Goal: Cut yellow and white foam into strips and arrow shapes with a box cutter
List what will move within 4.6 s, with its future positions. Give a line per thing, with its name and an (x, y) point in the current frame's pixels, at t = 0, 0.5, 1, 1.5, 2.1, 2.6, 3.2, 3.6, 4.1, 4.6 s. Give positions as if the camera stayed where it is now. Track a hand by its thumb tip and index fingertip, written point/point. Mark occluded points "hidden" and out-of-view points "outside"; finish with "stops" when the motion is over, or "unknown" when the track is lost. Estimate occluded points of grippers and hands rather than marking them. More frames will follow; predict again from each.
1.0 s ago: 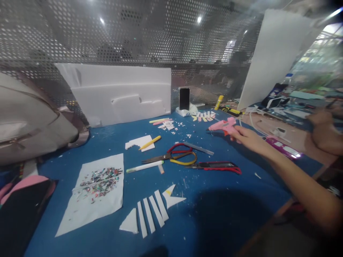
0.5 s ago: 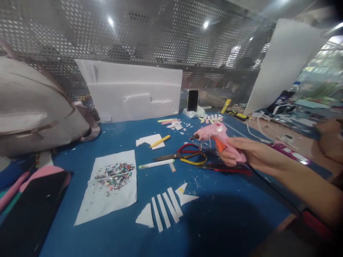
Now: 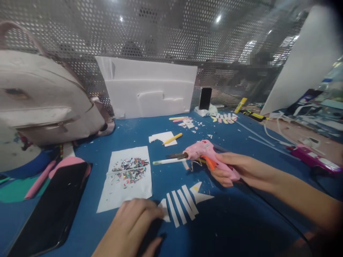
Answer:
pink hot glue gun: (207, 154) (210, 158) (215, 159) (219, 158) (218, 161) (220, 165) (222, 166) (222, 168) (223, 170) (223, 171)
white foam triangle: (163, 210) (163, 212) (164, 182) (178, 155) (188, 154) (192, 149) (193, 148) (192, 149) (190, 151) (191, 153)
right hand: (213, 155)/(215, 168) (218, 159)/(226, 174) (222, 161)/(231, 176) (226, 159)/(238, 178) (223, 161)/(240, 180) (223, 165)/(233, 178) (223, 165)/(233, 179) (223, 165)/(234, 179) (225, 167)/(235, 181) (225, 169)/(235, 184)

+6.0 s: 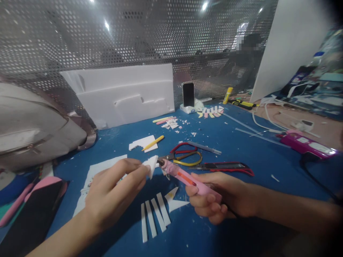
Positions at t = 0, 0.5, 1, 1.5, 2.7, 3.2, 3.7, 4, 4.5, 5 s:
pink hot glue gun: (189, 178) (189, 180) (188, 169) (187, 167) (186, 177) stops
white foam triangle: (152, 164) (141, 152) (138, 161) (137, 165) (143, 177) (143, 180) stops
left hand: (138, 176)/(146, 171) (138, 160)/(137, 156) (139, 165)/(138, 165) (132, 169)/(132, 162) (137, 174)/(141, 176) (139, 176)/(141, 178) (140, 176)/(139, 184) (139, 178)/(137, 186) (140, 177)/(139, 184) (141, 176)/(143, 178)
right hand: (191, 175)/(197, 192) (192, 176)/(199, 193) (192, 167)/(201, 185) (190, 165)/(199, 187) (190, 173)/(210, 201) (191, 175)/(213, 201) stops

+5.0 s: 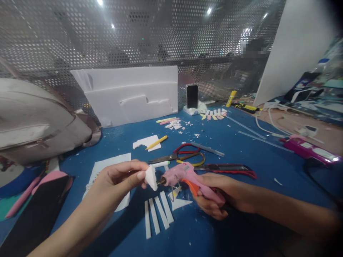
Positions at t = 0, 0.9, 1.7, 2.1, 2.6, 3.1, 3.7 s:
pink hot glue gun: (190, 176) (190, 176) (190, 175) (190, 174) (192, 164) (197, 161) (203, 168)
white foam triangle: (151, 178) (152, 176) (151, 176) (148, 173) (146, 168) (144, 167) (147, 170)
left hand: (148, 172)/(149, 175) (150, 172)/(151, 174) (147, 172)/(150, 171) (145, 172)/(146, 170) (141, 172)/(140, 166) (143, 170)/(137, 171) (150, 174)/(141, 175)
right hand: (194, 175)/(217, 203) (193, 174)/(216, 203) (194, 174)/(214, 202) (195, 173)/(204, 196) (196, 164)/(208, 189) (202, 169)/(217, 192) (204, 183)/(214, 195)

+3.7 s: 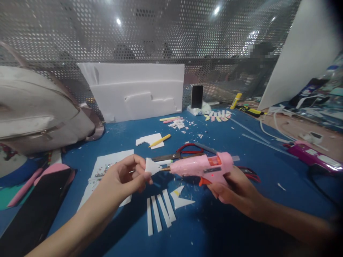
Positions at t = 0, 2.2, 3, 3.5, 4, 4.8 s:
pink hot glue gun: (208, 168) (209, 169) (209, 176) (206, 175) (217, 153) (217, 141)
white foam triangle: (152, 167) (156, 183) (159, 186) (159, 184) (155, 177) (150, 167)
left hand: (156, 171)/(146, 172) (137, 212)/(159, 206) (139, 212)/(158, 202) (136, 215)/(157, 203) unknown
right hand: (209, 183)/(218, 196) (215, 185)/(217, 196) (214, 195)/(209, 187) (211, 191)/(211, 191) (222, 166)/(229, 188) (224, 150)/(230, 173)

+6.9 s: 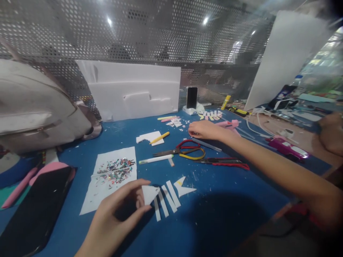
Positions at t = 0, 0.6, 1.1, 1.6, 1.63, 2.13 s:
white foam triangle: (150, 193) (143, 183) (144, 184) stops
left hand: (150, 200)/(151, 183) (143, 191)/(141, 174) (145, 194)/(143, 175) (145, 195)/(143, 178) stops
right hand: (191, 137)/(189, 133) (163, 160)/(162, 161) (164, 173)/(164, 179) (157, 175)/(151, 181) (158, 176)/(150, 181) (167, 174)/(153, 181)

